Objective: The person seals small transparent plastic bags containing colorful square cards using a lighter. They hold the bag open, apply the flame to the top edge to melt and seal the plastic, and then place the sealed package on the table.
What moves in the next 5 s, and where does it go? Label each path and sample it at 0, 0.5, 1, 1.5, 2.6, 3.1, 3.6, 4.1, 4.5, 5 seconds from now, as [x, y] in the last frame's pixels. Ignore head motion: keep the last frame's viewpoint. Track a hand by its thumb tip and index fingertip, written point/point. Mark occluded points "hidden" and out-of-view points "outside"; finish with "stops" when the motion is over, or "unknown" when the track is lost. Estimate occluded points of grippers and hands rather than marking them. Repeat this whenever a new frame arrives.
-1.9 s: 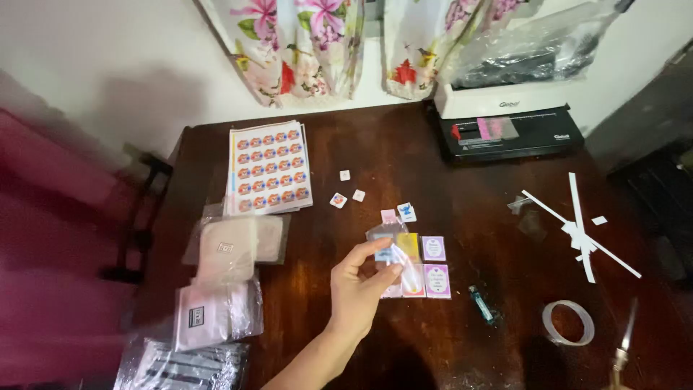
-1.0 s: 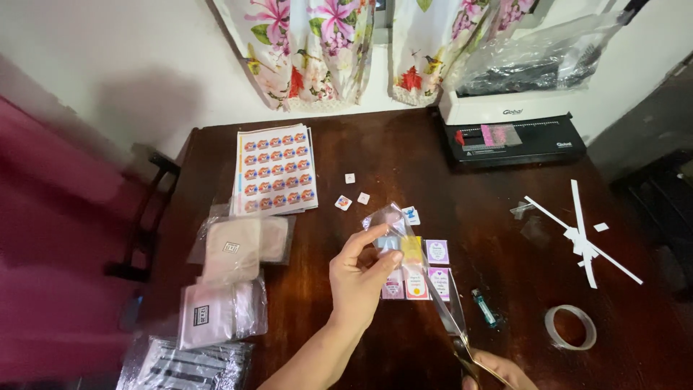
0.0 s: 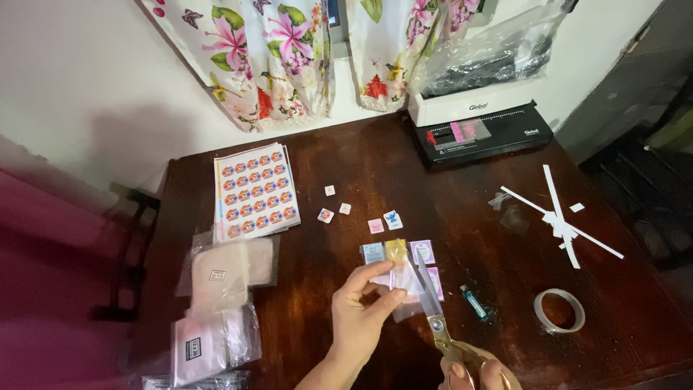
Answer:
gold-handled scissors: [437, 325] [505, 281] [627, 336] [616, 337] stops
teal lighter: [474, 302] [474, 302] [474, 302] [474, 302] [435, 316] [428, 328] [432, 327] [430, 329] [425, 332] [432, 359]
small clear plastic bag: hidden hidden hidden [321, 296] [401, 360] [389, 321] [390, 319] [395, 324] [396, 343] [388, 337]
small clear plastic bag: [401, 282] [400, 311] [333, 299] [324, 309] stops
left hand: [403, 295]/[393, 265] [394, 323]/[386, 292] [326, 314]/[313, 276] [308, 296]/[305, 293] [392, 326]/[396, 324] [370, 298]/[375, 299] [387, 306]/[389, 302] [394, 316]/[393, 313] [389, 310]/[392, 307] [380, 300]/[385, 300]
right hand: [495, 346]/[446, 338] [530, 331]/[507, 332] [611, 358]/[628, 363] [469, 324]/[488, 302] [404, 322]/[408, 323] [402, 335]/[403, 342] [401, 345]/[406, 334] [400, 330]/[404, 313] [397, 338]/[397, 322] [406, 381]/[399, 359]

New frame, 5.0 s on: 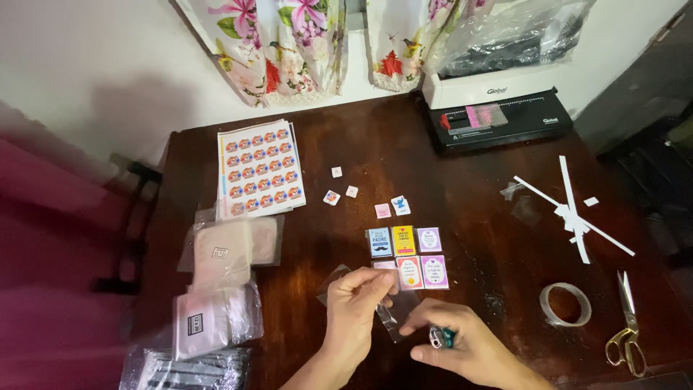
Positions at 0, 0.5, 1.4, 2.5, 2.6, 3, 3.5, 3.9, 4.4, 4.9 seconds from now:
teal lighter: [442, 338] [454, 293] [439, 280] [425, 330] [425, 338] [432, 289] [437, 291] [439, 312] [449, 283] [420, 310]
small clear plastic bag: [396, 314] [417, 297] [403, 309] [402, 310] [402, 312] [412, 325] [410, 325] [398, 317] [391, 310] [334, 259]
left hand: [390, 278]/[395, 278] [407, 299]/[379, 252] [395, 308]/[397, 276] [395, 305]/[394, 266] [397, 305]/[398, 266] [400, 321]/[403, 280] [402, 322]/[404, 282] [397, 314]/[398, 273] [393, 314]/[393, 273] [341, 267]/[335, 237]
right hand: [413, 358]/[407, 336] [417, 299]/[430, 265] [446, 255]/[431, 278] [428, 308]/[423, 334] [429, 323]/[421, 338] [437, 273]/[423, 296] [442, 276]/[433, 298] [449, 326]/[412, 309] [421, 283]/[413, 272] [395, 330]/[388, 293]

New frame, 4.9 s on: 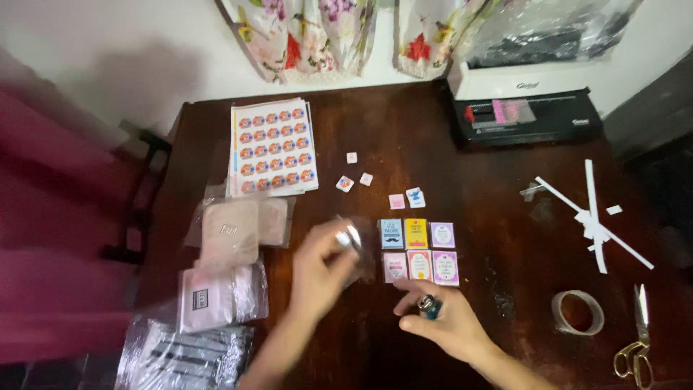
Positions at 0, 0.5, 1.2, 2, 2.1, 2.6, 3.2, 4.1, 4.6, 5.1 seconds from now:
teal lighter: [430, 307] [439, 351] [410, 324] [461, 305] [466, 311] [475, 303] [487, 328] [475, 338] [459, 328] [447, 347]
small clear plastic bag: [355, 249] [329, 225] [335, 236] stops
small clear plastic bag: [345, 273] [345, 273] [396, 316] [429, 316] [429, 321] [431, 314] [443, 316] [441, 315] [428, 323] [418, 325]
left hand: [353, 257]/[349, 226] [327, 250]/[318, 215] [389, 317]/[381, 315] [412, 304]/[412, 304] [405, 296]/[403, 299] [426, 331]/[401, 272] [413, 299]/[409, 298] [416, 304]/[414, 302] [413, 297]/[419, 300] [398, 281]/[403, 281]
right hand: [403, 325]/[398, 286] [419, 362]/[419, 350] [406, 328]/[397, 296] [430, 305]/[432, 309] [434, 312]/[430, 310] [442, 300]/[441, 316] [438, 324]/[448, 296] [430, 326]/[433, 314] [422, 332]/[423, 313] [415, 358]/[407, 342]

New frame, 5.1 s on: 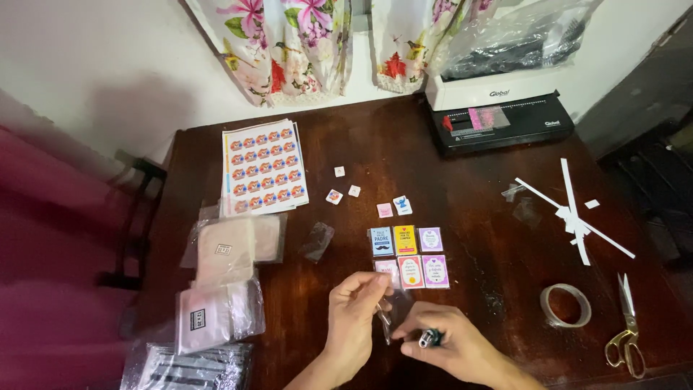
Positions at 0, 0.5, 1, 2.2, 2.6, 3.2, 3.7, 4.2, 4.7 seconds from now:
teal lighter: [430, 338] [450, 321] [454, 286] [436, 320] [441, 325] [490, 282] [497, 290] [497, 290] hidden
small clear plastic bag: [394, 314] [398, 293] [409, 301] [412, 306] [415, 311] [408, 312] [408, 304] [404, 305] [363, 286]
left hand: [382, 280]/[388, 281] [393, 294]/[396, 277] [405, 315]/[401, 267] [407, 320]/[404, 266] [412, 325]/[410, 270] [406, 329]/[405, 278] [406, 320]/[405, 276] [400, 318]/[395, 274] [356, 292]/[359, 280]
right hand: [402, 352]/[395, 338] [415, 327]/[417, 316] [455, 263]/[443, 286] [432, 307]/[431, 331] [445, 308]/[429, 325] [477, 280]/[488, 275] [427, 291]/[424, 294] [415, 318]/[415, 320] [408, 241]/[407, 230]

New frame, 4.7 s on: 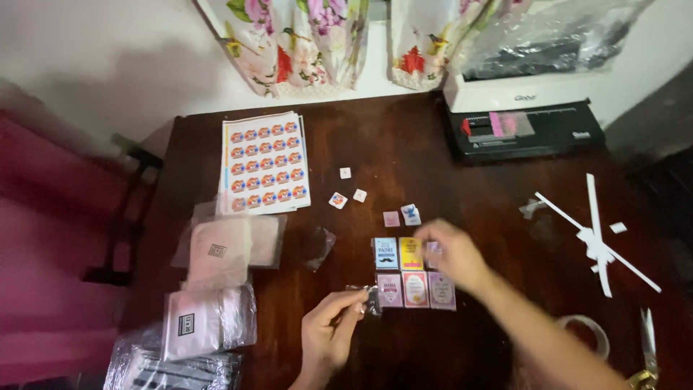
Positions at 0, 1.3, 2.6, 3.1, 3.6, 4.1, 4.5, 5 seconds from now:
small clear plastic bag: [366, 300] [342, 305] [397, 311] [394, 329] [398, 321] [409, 299] [414, 268] [412, 255]
white card with blue cartoon figure: [410, 214] [426, 210] [414, 308] [407, 328] [399, 324] [403, 322] [410, 297] [409, 267]
left hand: [358, 307]/[362, 294] [334, 300]/[338, 297] [392, 313]/[386, 303] [393, 308]/[393, 299] [395, 307]/[397, 286] [405, 281]/[409, 269] [389, 260]/[391, 231] [379, 278]/[378, 263]
right hand: [417, 253]/[417, 242] [429, 217]/[431, 211] [413, 303]/[411, 284] [422, 316]/[417, 295] [411, 309]/[410, 295] [420, 292]/[419, 275] [430, 271]/[435, 245] [427, 251]/[430, 232]

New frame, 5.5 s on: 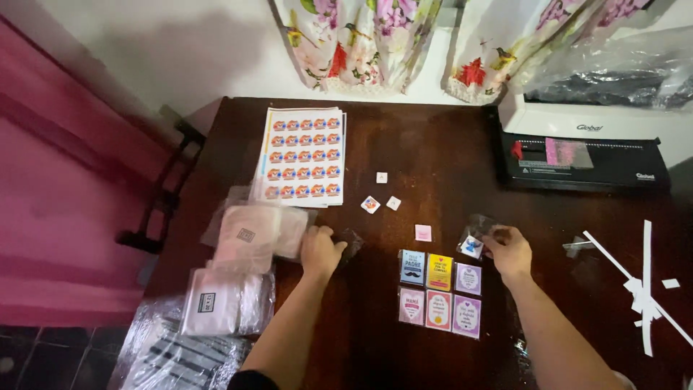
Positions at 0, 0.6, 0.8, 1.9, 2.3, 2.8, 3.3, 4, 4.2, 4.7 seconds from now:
small clear plastic bag: [349, 244] [360, 250] [357, 273] [358, 277] [403, 305] [438, 369] [434, 383] [432, 381] [439, 359] [432, 332]
small pink square card: [423, 232] [420, 229] [420, 229] [430, 221] [478, 291] [497, 387] outside outside outside [424, 380]
left hand: [344, 245]/[330, 233] [354, 247]/[346, 236] [352, 266]/[348, 259] [358, 273]/[360, 269] [408, 286]/[407, 284] [441, 350]/[437, 341] [434, 344]/[437, 338] [434, 332]/[441, 323] [436, 324]/[445, 317] [429, 333]/[436, 323]
right hand: [486, 237]/[493, 230] [418, 236]/[421, 213] [418, 239]/[422, 220] [433, 227]/[436, 212] [473, 288]/[463, 265] [477, 347]/[475, 325] [469, 351]/[482, 329] [443, 370]/[445, 345] [450, 357]/[451, 344] [456, 337]/[476, 290]

